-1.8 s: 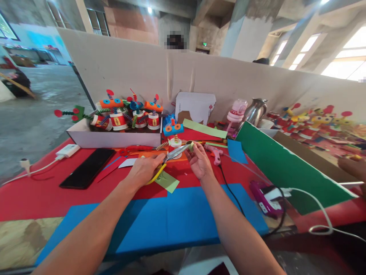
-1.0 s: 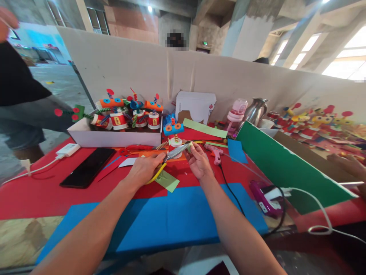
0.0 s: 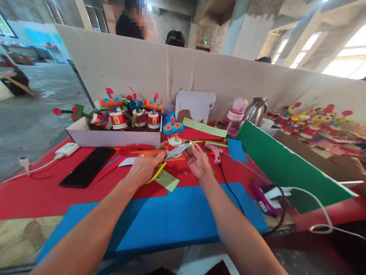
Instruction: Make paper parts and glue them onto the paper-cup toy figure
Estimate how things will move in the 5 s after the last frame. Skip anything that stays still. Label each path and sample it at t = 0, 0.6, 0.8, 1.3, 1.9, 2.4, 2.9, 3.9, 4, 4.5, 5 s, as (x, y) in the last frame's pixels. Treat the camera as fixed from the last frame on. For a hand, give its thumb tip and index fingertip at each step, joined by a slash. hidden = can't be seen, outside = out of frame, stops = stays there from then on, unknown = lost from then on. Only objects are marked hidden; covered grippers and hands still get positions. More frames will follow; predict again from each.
scissors with red and yellow handles: (166, 157) (167, 157) (166, 157) (166, 157) (166, 157) (166, 157) (166, 157) outside (1, 212) (4, 209) (4, 209)
left hand: (161, 163)/(165, 155) (160, 163)/(165, 155) (161, 163)/(165, 154) (160, 163)/(165, 155) (160, 163)/(165, 155) (161, 163)/(165, 155) (160, 162)/(164, 154) outside/(1, 217) outside/(7, 213) (104, 155)/(104, 150) (168, 145)/(170, 146)
right hand: (190, 144)/(192, 142) (191, 144)/(194, 142) (189, 145)/(193, 142) (190, 145)/(193, 142) (191, 144)/(194, 142) (189, 145)/(192, 143) (191, 144)/(193, 142) (193, 142)/(195, 143) (193, 142)/(194, 144) (196, 141)/(193, 146) (200, 142)/(195, 147)

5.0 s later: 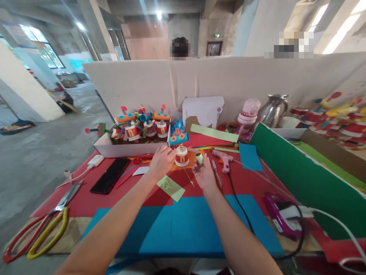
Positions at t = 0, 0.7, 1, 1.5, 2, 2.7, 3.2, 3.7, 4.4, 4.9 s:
small light green paper tube: (199, 158) (202, 158) (202, 160) (199, 156) (197, 158) (187, 164) (180, 172) stops
paper-cup toy figure with blue head: (181, 151) (181, 151) (182, 152) (182, 152) (182, 152) (165, 146) (148, 141) (143, 141) (148, 141) (150, 141)
pink hot glue gun: (224, 159) (224, 159) (224, 159) (224, 159) (224, 159) (224, 159) (224, 159) (225, 157) (195, 147) (179, 155)
left hand: (174, 156)/(176, 156) (181, 157)/(174, 150) (178, 156)/(171, 148) (175, 156)/(172, 151) (185, 157)/(178, 152) unknown
right hand: (204, 152)/(199, 157) (206, 152)/(200, 157) (206, 152)/(200, 159) (198, 155)/(201, 153) (198, 155)/(199, 156) (181, 166)/(185, 162) (201, 159)/(202, 157) (224, 160)/(225, 165) (193, 155)/(194, 161) (175, 167)/(174, 166)

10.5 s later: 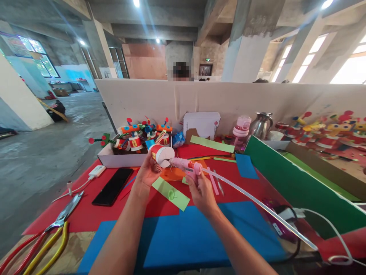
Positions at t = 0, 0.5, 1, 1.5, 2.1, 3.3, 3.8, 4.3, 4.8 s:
pink hot glue gun: (188, 166) (188, 166) (191, 165) (190, 166) (192, 161) (219, 156) (220, 162) (219, 165) (220, 166)
left hand: (152, 150)/(160, 146) (152, 150)/(156, 150) (151, 149)/(155, 151) (152, 150)/(155, 152) (152, 149)/(158, 148) stops
right hand: (187, 176)/(187, 175) (188, 176)/(188, 175) (190, 174)/(190, 174) (189, 175)/(189, 175) (191, 170)/(191, 169) (215, 158)/(215, 163) (218, 162)/(216, 167) (216, 164)/(222, 167) (184, 180)/(184, 175)

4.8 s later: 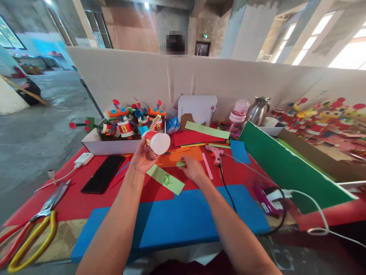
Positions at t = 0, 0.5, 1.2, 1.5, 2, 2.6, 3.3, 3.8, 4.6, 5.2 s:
small light green paper tube: (181, 163) (182, 154) (187, 155) stops
paper-cup toy figure with blue head: (155, 141) (156, 141) (160, 144) (160, 144) (161, 142) (163, 144) (164, 145) (164, 144) (167, 145) (167, 145)
left hand: (144, 135)/(152, 133) (148, 136)/(157, 135) (152, 138)/(159, 139) (151, 139)/(158, 138) (156, 139)/(161, 138) (159, 140)/(164, 139) (160, 140)/(166, 140) (161, 141)/(166, 140) (164, 142)/(168, 142) (165, 142)/(169, 142)
right hand: (179, 166)/(179, 161) (181, 159)/(184, 153) (182, 157)/(186, 154) (182, 155)/(182, 148) (183, 155)/(183, 149) stops

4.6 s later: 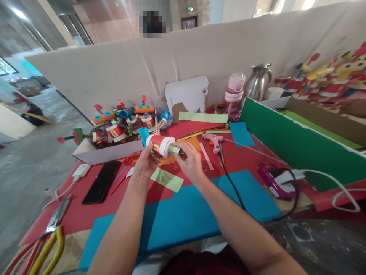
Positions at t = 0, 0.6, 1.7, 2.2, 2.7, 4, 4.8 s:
paper-cup toy figure with blue head: (157, 143) (157, 143) (157, 143) (156, 144) (158, 143) (170, 149) (181, 151)
left hand: (153, 140)/(158, 139) (153, 140)/(158, 139) (153, 140)/(158, 139) (154, 141)/(158, 140) (156, 142)/(159, 141) (178, 153)/(172, 148) (189, 162)/(182, 151)

